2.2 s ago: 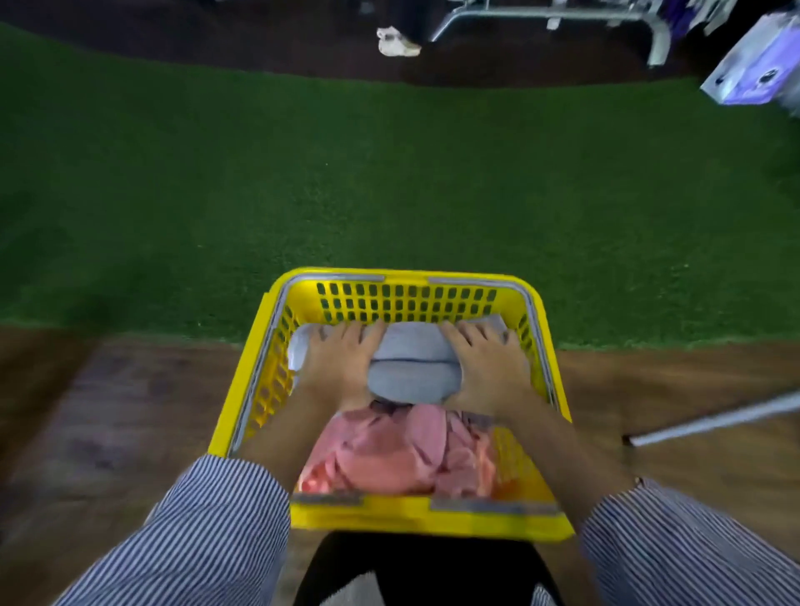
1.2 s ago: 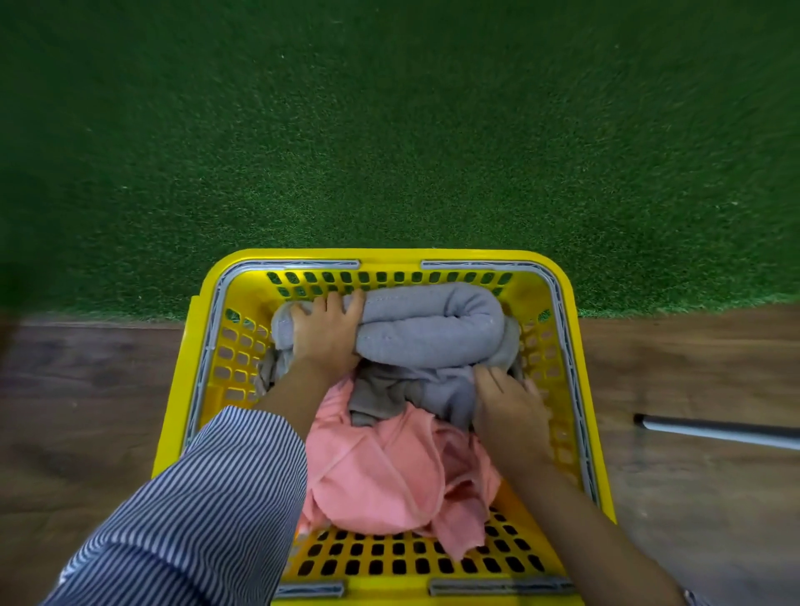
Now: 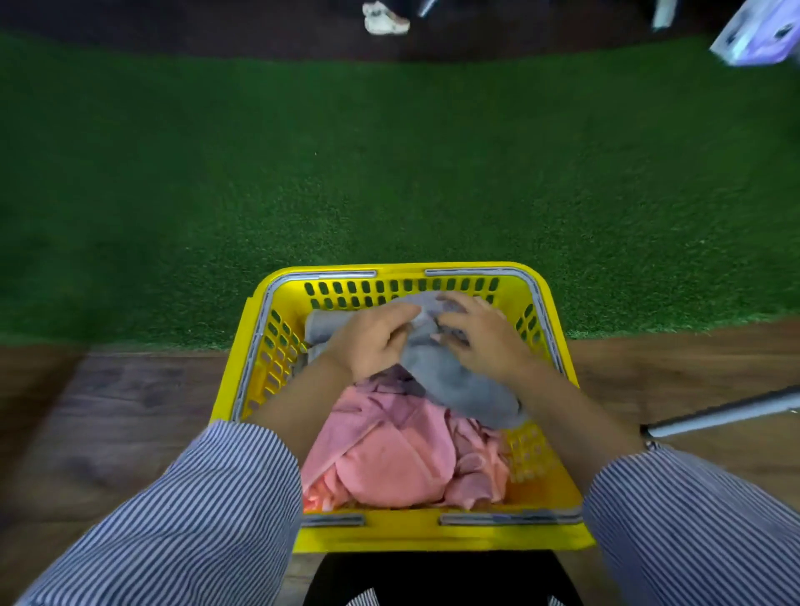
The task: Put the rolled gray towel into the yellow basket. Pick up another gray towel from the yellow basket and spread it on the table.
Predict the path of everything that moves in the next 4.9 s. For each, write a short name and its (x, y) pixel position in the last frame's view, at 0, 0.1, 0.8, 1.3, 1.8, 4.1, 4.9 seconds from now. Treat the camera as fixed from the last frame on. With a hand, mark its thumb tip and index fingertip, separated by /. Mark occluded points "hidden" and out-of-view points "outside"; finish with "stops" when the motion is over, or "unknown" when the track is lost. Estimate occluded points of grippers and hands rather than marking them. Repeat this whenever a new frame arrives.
large gray towel: (444, 362) (454, 379) (499, 518) hidden hidden hidden hidden
left hand: (403, 326)/(417, 325) (416, 317)/(422, 319) (447, 298)/(480, 320) unknown
right hand: (438, 333)/(432, 323) (454, 318)/(440, 309) (563, 509)/(606, 536) unknown

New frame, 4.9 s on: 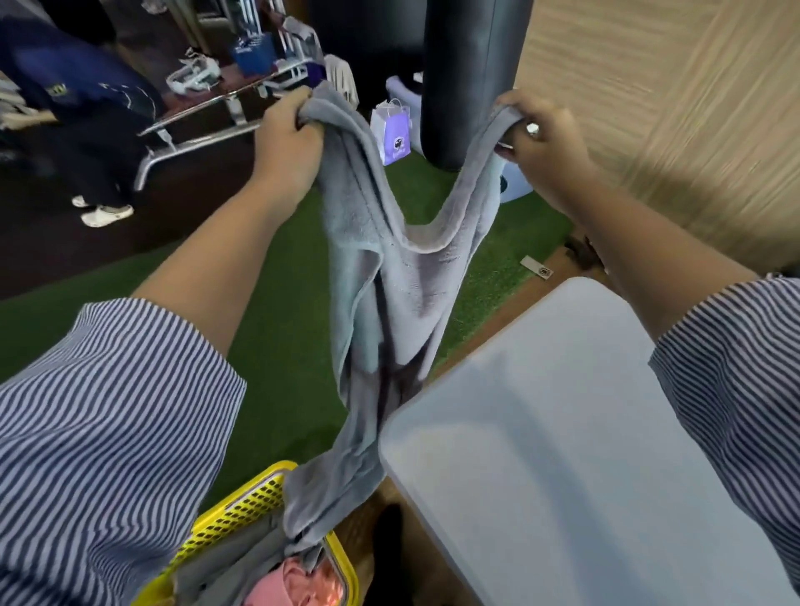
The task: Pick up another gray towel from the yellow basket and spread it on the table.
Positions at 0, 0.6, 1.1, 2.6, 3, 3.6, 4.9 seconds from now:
large gray towel: (394, 306) (352, 98) (386, 122) (603, 399) (681, 521) outside outside
left hand: (315, 109)/(335, 103) outside outside (585, 540)/(544, 543) outside outside unknown
right hand: (515, 125)/(488, 107) outside outside outside/(799, 359) outside outside outside

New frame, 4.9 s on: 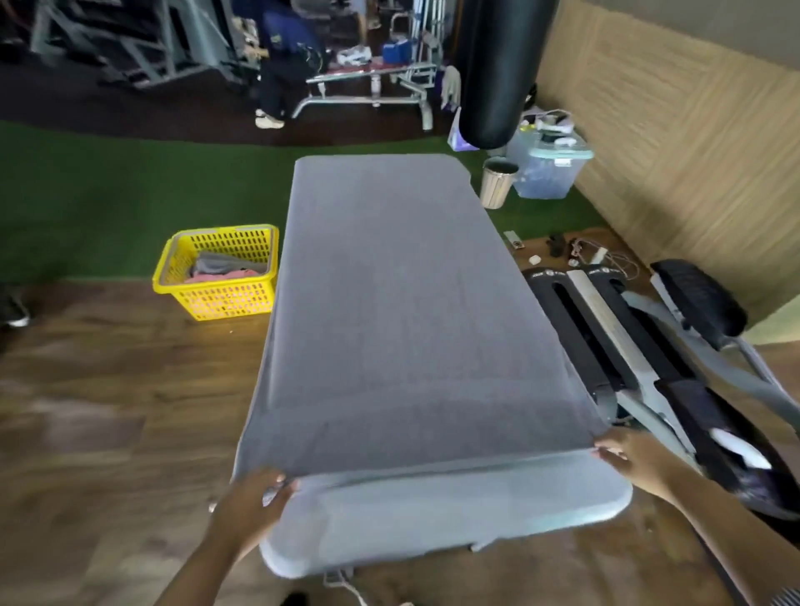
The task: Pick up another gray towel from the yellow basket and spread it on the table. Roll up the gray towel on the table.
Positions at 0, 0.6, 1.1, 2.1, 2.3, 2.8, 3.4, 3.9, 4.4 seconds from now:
large gray towel: (406, 306) (415, 321) (413, 314) (433, 314) (431, 316) (428, 318) stops
left hand: (295, 485)/(293, 489) (301, 514)/(298, 523) (302, 524)/(307, 524) (300, 522)/(289, 525) (312, 530)/(307, 525) (288, 549)/(298, 530) (301, 551)/(296, 539) (258, 581)/(281, 538) (273, 526)/(277, 521)
right hand: (598, 454)/(592, 447) (605, 489)/(598, 485) (601, 487)/(600, 477) (609, 483)/(614, 479) (614, 489)/(612, 486) (633, 496)/(612, 480) (626, 486)/(620, 483) (636, 496)/(625, 489) (624, 482)/(622, 479)

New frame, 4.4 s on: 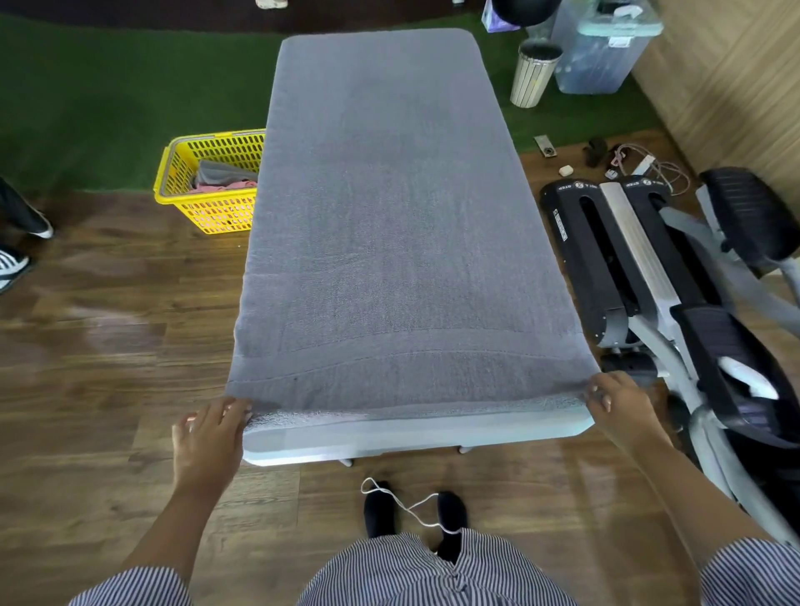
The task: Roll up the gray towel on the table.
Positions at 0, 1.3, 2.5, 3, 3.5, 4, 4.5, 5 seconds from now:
large gray towel: (395, 227) (394, 225) (382, 225) (382, 229) (399, 223) (418, 224) (407, 219) (399, 218)
left hand: (235, 416)/(240, 413) (244, 423)/(266, 405) (271, 415)/(275, 401) (279, 418)/(277, 406) (293, 411)/(294, 400) (291, 411)/(290, 408) (280, 411)/(283, 398) (265, 416)/(274, 397)
right hand: (592, 399)/(590, 397) (598, 395)/(590, 388) (589, 399)/(584, 395) (586, 395)/(587, 391) (587, 415)/(577, 396) (590, 399)/(586, 395) (596, 412)/(585, 388) (595, 394)/(583, 382)

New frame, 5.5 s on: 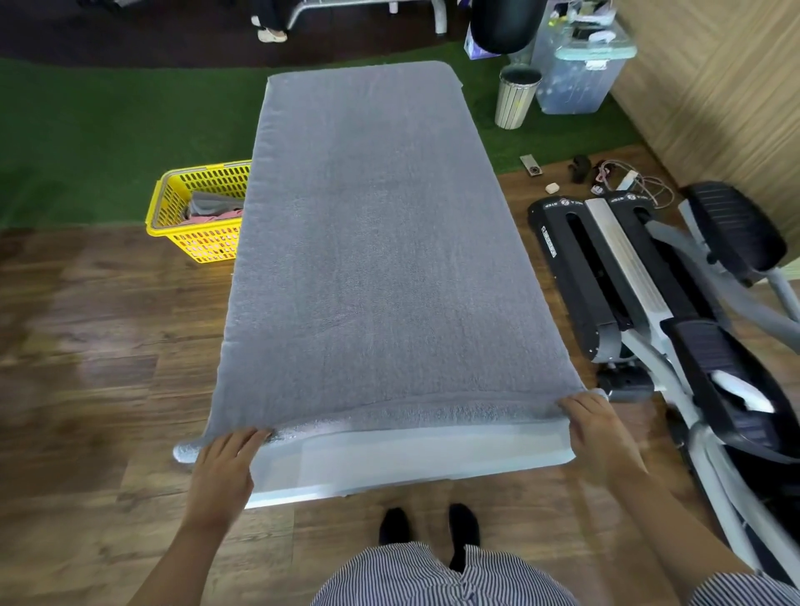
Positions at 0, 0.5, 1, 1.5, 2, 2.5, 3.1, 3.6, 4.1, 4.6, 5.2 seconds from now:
large gray towel: (378, 250) (381, 250) (381, 252) (379, 252) (387, 267) (365, 259) (369, 258) (365, 256) (382, 256) stops
left hand: (232, 465)/(260, 435) (240, 444)/(231, 440) (228, 451)/(235, 445) (220, 454)/(232, 438) (229, 458)/(244, 447) (201, 439)/(200, 444) (208, 428)/(202, 423) (229, 454)/(240, 443) (257, 456)/(255, 435) (227, 466)/(242, 443) (221, 471)/(245, 442)
right hand: (583, 434)/(566, 410) (576, 438)/(571, 415) (584, 433)/(574, 425) (569, 439)/(561, 420) (338, 470)/(320, 443) (316, 476)/(297, 460) (315, 474)/(301, 462) (448, 443)/(410, 414) (597, 440)/(584, 410) (579, 411)/(575, 413) (570, 424)/(557, 404)

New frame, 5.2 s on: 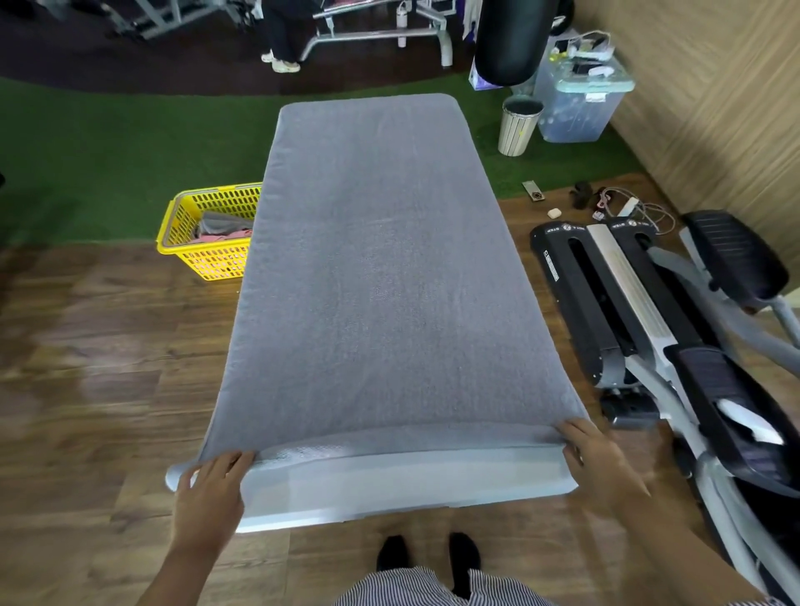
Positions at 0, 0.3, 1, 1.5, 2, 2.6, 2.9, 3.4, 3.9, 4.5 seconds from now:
left hand: (219, 493)/(244, 462) (206, 508)/(229, 473) (236, 479)/(246, 457) (226, 473)/(232, 461) (231, 476)/(243, 460) (228, 468)/(238, 452) (243, 468)/(243, 456) (227, 469)/(236, 451) (230, 459)/(244, 442) (240, 460)/(240, 463)
right hand: (572, 452)/(558, 431) (557, 452)/(544, 436) (565, 456)/(549, 433) (556, 450)/(545, 429) (561, 447)/(557, 438) (563, 451)/(561, 436) (565, 459)/(557, 432) (562, 447)/(556, 434) (564, 454)/(551, 431) (569, 458)/(555, 434)

